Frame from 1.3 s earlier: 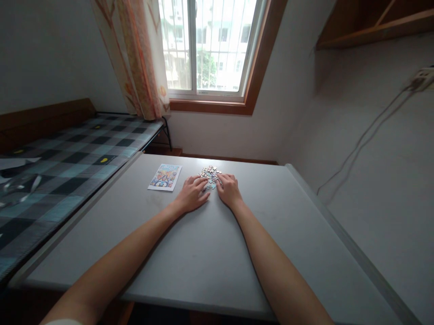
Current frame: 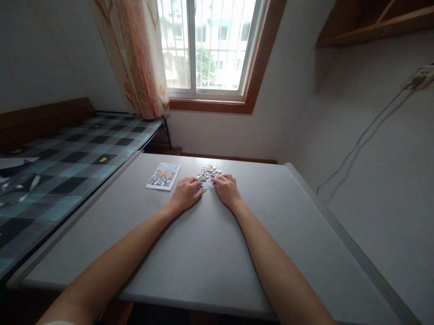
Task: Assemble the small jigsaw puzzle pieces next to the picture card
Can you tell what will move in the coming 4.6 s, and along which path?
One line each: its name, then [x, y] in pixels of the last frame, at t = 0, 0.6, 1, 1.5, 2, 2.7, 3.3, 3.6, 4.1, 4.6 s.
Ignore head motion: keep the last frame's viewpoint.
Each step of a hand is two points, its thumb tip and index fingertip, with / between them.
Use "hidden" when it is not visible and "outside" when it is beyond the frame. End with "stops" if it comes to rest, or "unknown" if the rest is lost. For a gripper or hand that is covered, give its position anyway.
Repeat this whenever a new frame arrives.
right hand: [215, 185]/[210, 181] [212, 187]/[210, 187] [213, 186]/[209, 181] [213, 186]/[212, 184] [213, 187]/[213, 187] [205, 191]/[202, 180] [202, 187]/[202, 179] stops

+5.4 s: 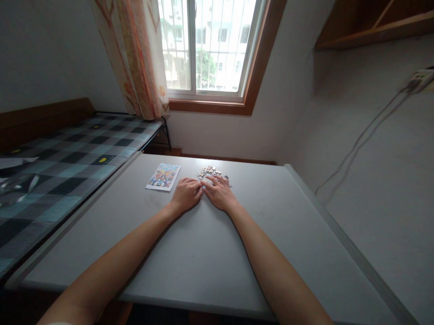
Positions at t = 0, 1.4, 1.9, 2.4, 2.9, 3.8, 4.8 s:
left hand: [201, 189]/[203, 189] [204, 190]/[205, 178] [203, 188]/[205, 178] [204, 188]/[206, 179] [204, 188]/[205, 179] [197, 183]/[197, 177] [199, 187]/[200, 178]
right hand: [204, 190]/[201, 183] [207, 186]/[208, 176] [204, 186]/[205, 179] [204, 186]/[205, 179] [206, 185]/[207, 181] [202, 183]/[203, 178] [214, 180]/[214, 175]

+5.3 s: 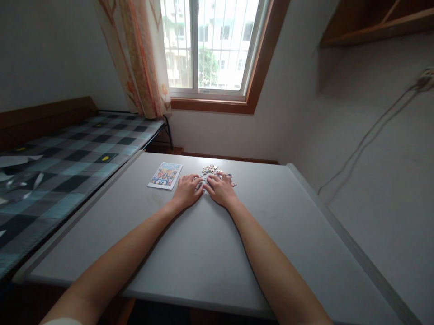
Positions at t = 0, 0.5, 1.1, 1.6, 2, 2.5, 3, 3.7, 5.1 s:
pile of small jigsaw puzzle pieces: [211, 174] [208, 178] [216, 178] [212, 174] [213, 176] [215, 180] [215, 181] [212, 185] [213, 185]
left hand: [202, 186]/[203, 181] [210, 193]/[201, 176] [219, 189]/[214, 174] [215, 188]/[215, 177] [217, 190]/[215, 175] [218, 191]/[216, 178] [221, 196]/[215, 175] [212, 176]/[214, 170] [212, 181]/[215, 179]
right hand: [204, 186]/[205, 181] [211, 176]/[211, 171] [222, 175]/[221, 173] [214, 182]/[213, 178] [218, 180]/[214, 176] [225, 178]/[217, 171] [222, 181]/[214, 174] [216, 177]/[215, 176] [216, 179]/[214, 171]

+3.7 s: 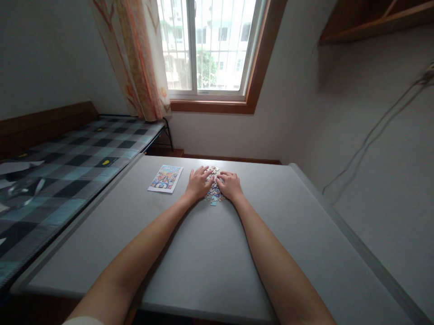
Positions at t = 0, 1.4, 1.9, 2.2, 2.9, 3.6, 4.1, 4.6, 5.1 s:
left hand: [213, 177]/[214, 172] [213, 183]/[216, 181] [211, 180]/[212, 177] [211, 180]/[211, 178] [200, 175]/[201, 175] [213, 180]/[210, 177] [210, 180]/[210, 180] [206, 179]/[208, 176] [202, 178]/[207, 176]
right hand: [217, 179]/[216, 177] [217, 181]/[215, 173] [217, 183]/[213, 173] [216, 184]/[213, 174] [207, 187]/[207, 183] [220, 179]/[218, 177] [212, 180]/[213, 173] [214, 178]/[214, 178] [205, 189]/[204, 178]

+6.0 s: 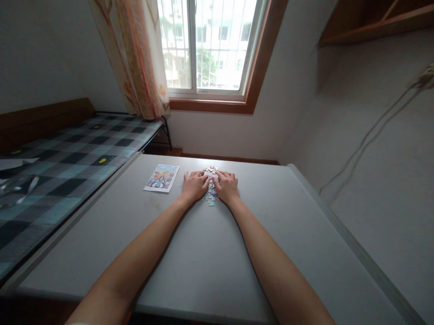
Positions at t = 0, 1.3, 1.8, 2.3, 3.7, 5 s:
right hand: [213, 178]/[215, 173] [216, 176]/[217, 165] [216, 176]/[215, 175] [217, 176]/[217, 173] [209, 177]/[209, 176] [219, 170]/[218, 174]

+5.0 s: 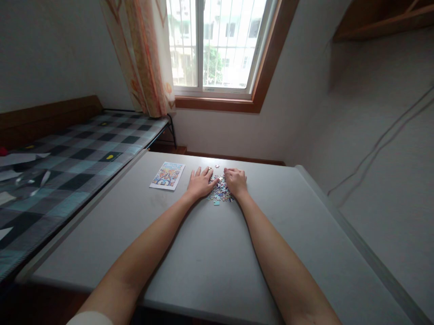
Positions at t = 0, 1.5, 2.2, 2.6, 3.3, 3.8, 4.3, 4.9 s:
left hand: [218, 180]/[214, 171] [213, 175]/[213, 171] [225, 190]/[225, 178] [232, 204]/[235, 187] [232, 193]/[233, 185] [226, 201]/[223, 174] [227, 198]/[220, 174] [227, 196]/[218, 172]
right hand: [225, 170]/[223, 174] [231, 169]/[227, 173] [234, 168]/[229, 173] [237, 168]/[232, 170] [237, 169]/[233, 169] [226, 172]/[225, 168] [223, 169]/[217, 168] [221, 166]/[216, 165]

